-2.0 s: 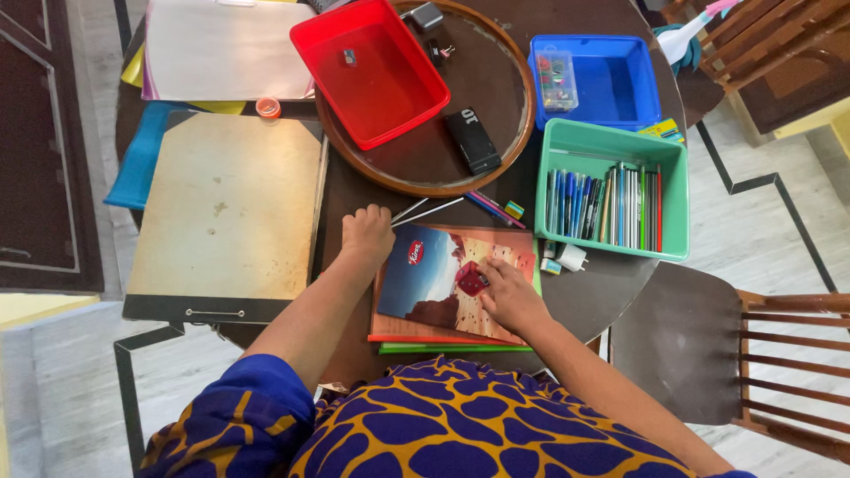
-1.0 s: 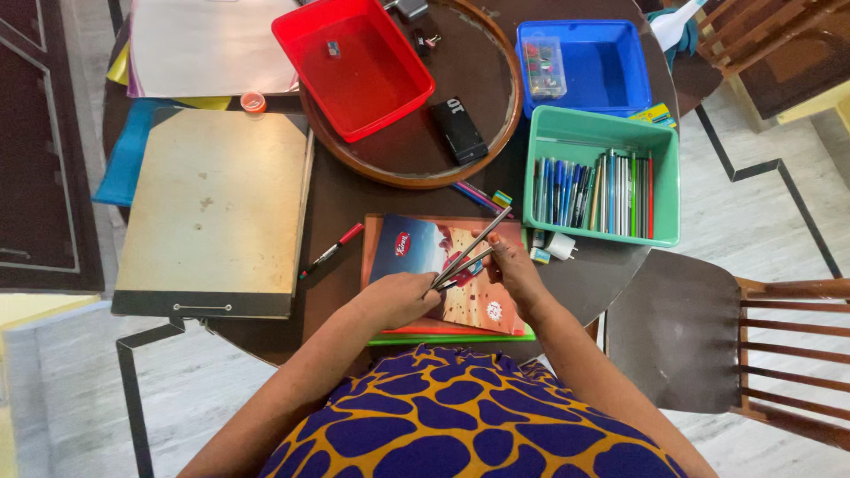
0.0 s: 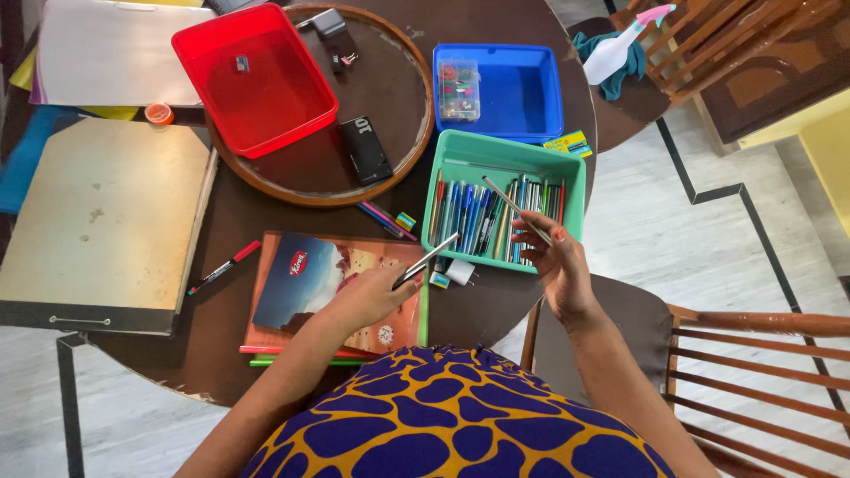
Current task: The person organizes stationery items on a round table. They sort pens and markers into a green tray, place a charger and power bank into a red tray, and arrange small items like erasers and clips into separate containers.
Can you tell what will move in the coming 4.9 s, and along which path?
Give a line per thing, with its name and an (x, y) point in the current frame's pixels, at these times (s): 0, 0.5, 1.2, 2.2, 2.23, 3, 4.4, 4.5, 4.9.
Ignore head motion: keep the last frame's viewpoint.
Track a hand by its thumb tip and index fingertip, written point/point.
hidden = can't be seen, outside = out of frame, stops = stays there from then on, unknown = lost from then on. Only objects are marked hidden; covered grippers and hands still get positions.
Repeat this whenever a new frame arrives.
bunch of black and silver pencils: (426, 260) (460, 194) (505, 186) (447, 181) (447, 182) (490, 208) (463, 191) (462, 194) (452, 204)
left hand: (416, 284)/(402, 289) (469, 210)/(474, 217) (504, 198)/(488, 205) (453, 210)/(454, 196) (454, 211)/(455, 197) (464, 236)/(464, 249) (472, 197)/(472, 176) (470, 200)/(470, 181) (469, 197)/(462, 190)
right hand: (560, 231)/(523, 215) (476, 257)/(467, 240) (524, 189)/(530, 173) (519, 201)/(524, 176) (518, 202)/(523, 177) (512, 186)/(505, 174) (539, 182)/(555, 140) (535, 185)/(551, 146) (520, 204)/(530, 164)

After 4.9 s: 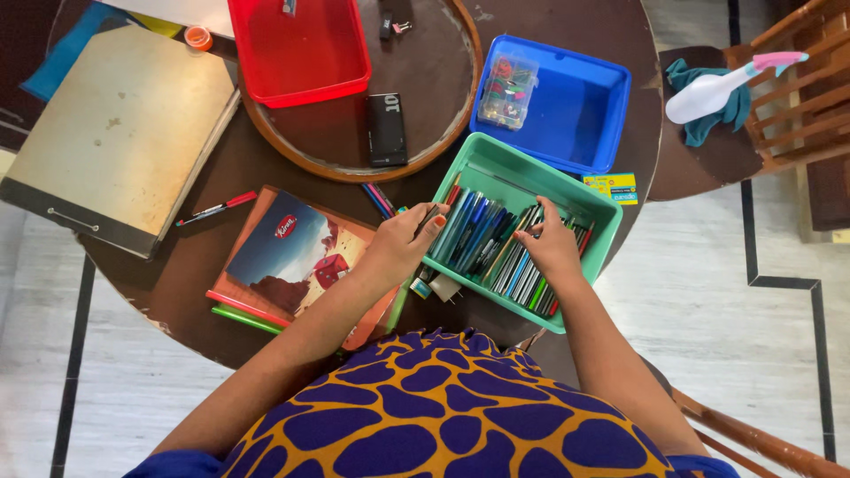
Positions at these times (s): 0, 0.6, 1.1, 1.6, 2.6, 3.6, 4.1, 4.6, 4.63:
green plastic tray: (523, 228) (523, 228) (523, 228) (523, 228) (480, 245) (329, 193) (272, 203) (262, 212) (257, 212)
bunch of black and silver pencils: (426, 220) (411, 228) (416, 227) (474, 224) (511, 221) (407, 212) (339, 206) (312, 197) (312, 198)
left hand: (443, 219)/(444, 208) (420, 227)/(430, 218) (429, 222)/(440, 213) (481, 232)/(468, 205) (407, 242)/(402, 244) (280, 262)/(284, 263) (245, 278)/(255, 289) (233, 288)/(202, 275) (232, 285)/(198, 271)
right hand: (516, 234)/(541, 196) (512, 238)/(539, 201) (510, 224)/(520, 201) (483, 216)/(479, 199) (531, 187)/(532, 172) (414, 157)/(432, 147) (341, 155)/(350, 139) (363, 211)/(370, 215) (361, 216)/(367, 219)

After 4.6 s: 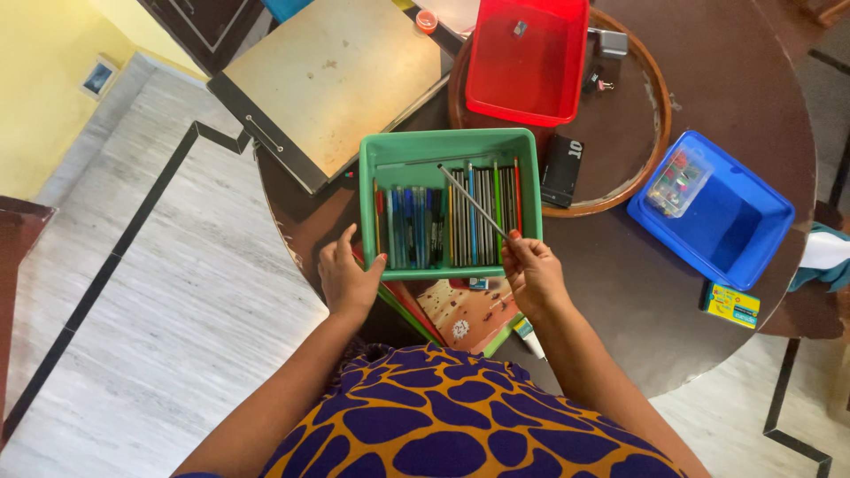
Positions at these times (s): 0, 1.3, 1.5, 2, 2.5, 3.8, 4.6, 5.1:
bunch of black and silver pencils: (477, 202) (487, 241) (483, 240) (464, 206) (461, 218) hidden hidden hidden
left hand: (382, 254)/(357, 229) (432, 251)/(443, 225) (433, 250)/(447, 224) (433, 247)/(444, 226) (430, 246)/(441, 221) (436, 249)/(442, 212) (436, 233)/(431, 200) (375, 216)/(341, 192)
right hand: (518, 237)/(521, 242) (509, 224)/(519, 209) (505, 223)/(515, 207) (469, 194)/(478, 178) (459, 216)/(466, 188) (554, 267)/(560, 250) (527, 253)/(534, 241) (523, 250)/(536, 254)

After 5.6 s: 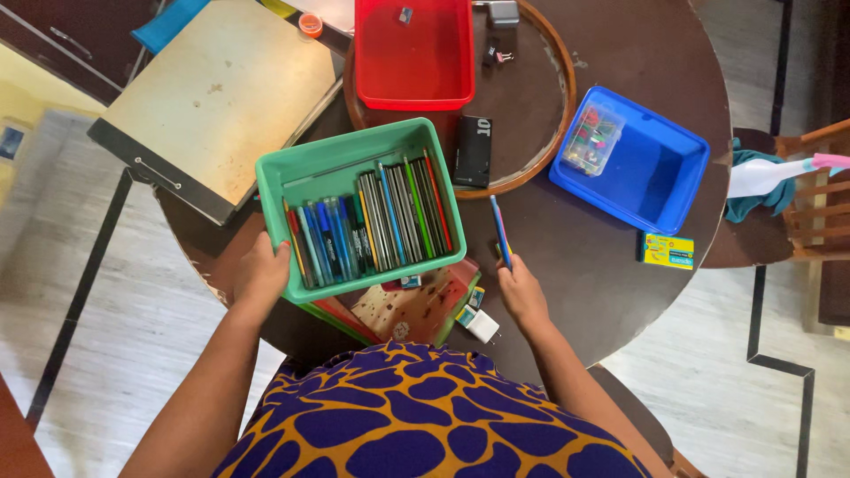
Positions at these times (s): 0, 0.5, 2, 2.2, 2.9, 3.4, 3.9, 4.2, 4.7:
green plastic tray: (361, 208) (475, 228) (591, 276) stops
blue pen: (501, 232) (610, 248) (665, 291) (616, 269) (526, 246) (515, 237) (508, 232) (510, 228) (497, 228)
pink pencil: (505, 243) (604, 262) hidden hidden (537, 266) (532, 257) (531, 265) (538, 269) (636, 342)
black and silver pencil: hidden (605, 251) (655, 289) (602, 268) (527, 259) (523, 257) (527, 267) (526, 261) (537, 251)
left hand: (286, 242)/(275, 244) (386, 228)/(375, 223) (529, 256)/(530, 228) (568, 283)/(559, 262) (536, 262)/(542, 269) (532, 255)/(541, 259) (528, 249)/(535, 247) (532, 248)/(535, 250) (524, 236)/(523, 232)
right hand: (506, 269)/(504, 267) (587, 292)/(585, 285) (640, 321)/(636, 319) (589, 304)/(588, 299) (545, 304)/(541, 289) (563, 305)/(555, 294) (553, 312)/(548, 308) (561, 313)/(555, 304) (710, 297)/(681, 296)

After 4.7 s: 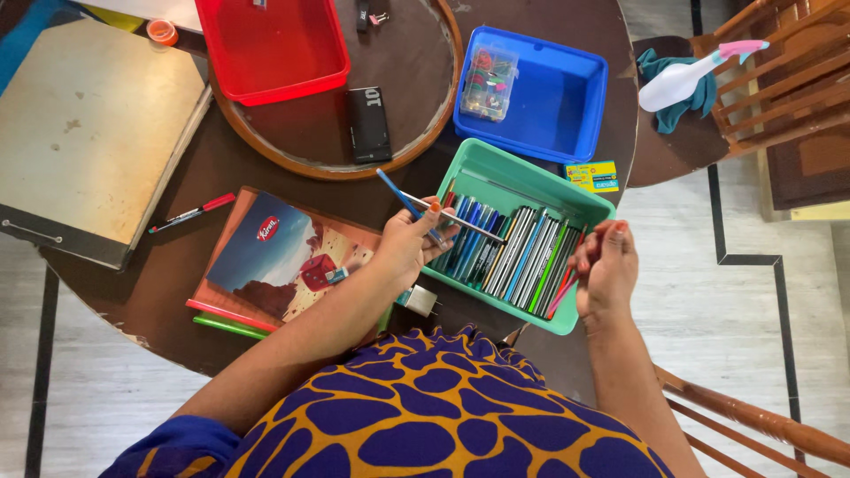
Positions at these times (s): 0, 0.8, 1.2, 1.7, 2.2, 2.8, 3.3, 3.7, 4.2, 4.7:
blue pen: (409, 206) (440, 237) (436, 231) (435, 231) (434, 232) (435, 232) (448, 239) (449, 241) (459, 251) (468, 257)
pink pencil: (567, 284) (583, 230) (590, 212) (541, 212) (533, 216) (524, 220) (535, 256) (537, 278) (553, 291) (565, 267)
black and silver pencil: (454, 219) (518, 222) (536, 233) (508, 251) (506, 254) hidden hidden hidden hidden hidden
left hand: (436, 208)/(438, 203) (457, 238)/(469, 241) (449, 244)/(458, 244) (446, 246)/(457, 246) (447, 246)/(457, 246) (449, 246)/(458, 246) (454, 241)/(460, 241) (454, 249)/(462, 246) (463, 252)/(470, 254) (466, 242)/(480, 266)
right hand: (623, 222)/(599, 229) (563, 220)/(562, 220) (567, 197)/(577, 214) (520, 212)/(540, 228) (506, 228)/(533, 215) (511, 233)/(515, 225) (541, 223)/(550, 210) (554, 240)/(558, 214) (546, 255)/(559, 231) (469, 250)/(469, 246)

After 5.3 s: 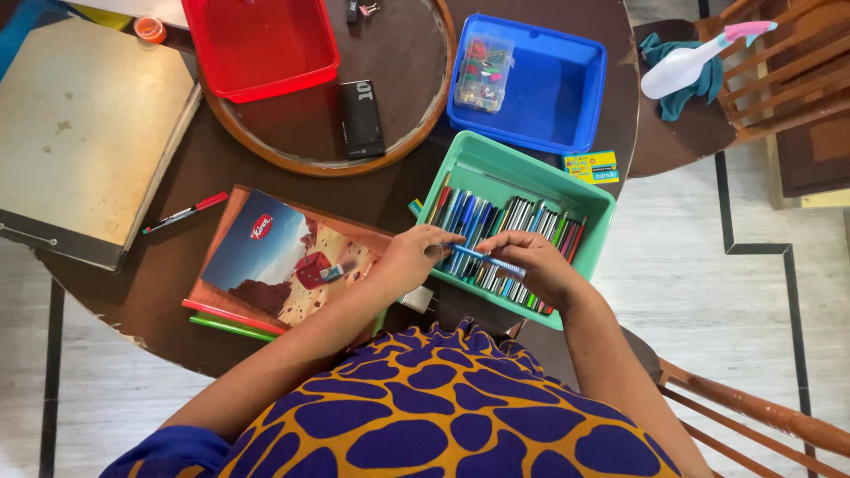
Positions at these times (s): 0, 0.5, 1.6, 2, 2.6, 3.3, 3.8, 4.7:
green plastic tray: (515, 230) (515, 230) (529, 232) (527, 232) (528, 251) stops
red plastic tray: (262, 32) (262, 32) (262, 32) (262, 32) (262, 32) (262, 32) (262, 32) (264, 101)
white charger: (416, 299) (416, 299) (416, 299) (421, 295) (401, 277) (406, 255) (410, 264) (382, 274)
blue pen: (485, 259) (461, 243) hidden hidden hidden hidden hidden hidden
left hand: (447, 256)/(461, 241) (440, 249)/(441, 209) (416, 279)/(433, 247) (406, 304)/(419, 280) (403, 297)/(398, 264) (416, 277)/(400, 245) (357, 216)/(341, 203) (330, 188)/(328, 188)
right hand: (493, 246)/(484, 243) (464, 241)/(471, 241) (445, 266)/(449, 261) (448, 266)/(453, 262) (455, 276)/(458, 271) (415, 255)/(415, 229) (421, 258)/(424, 245) (403, 272)/(410, 260)

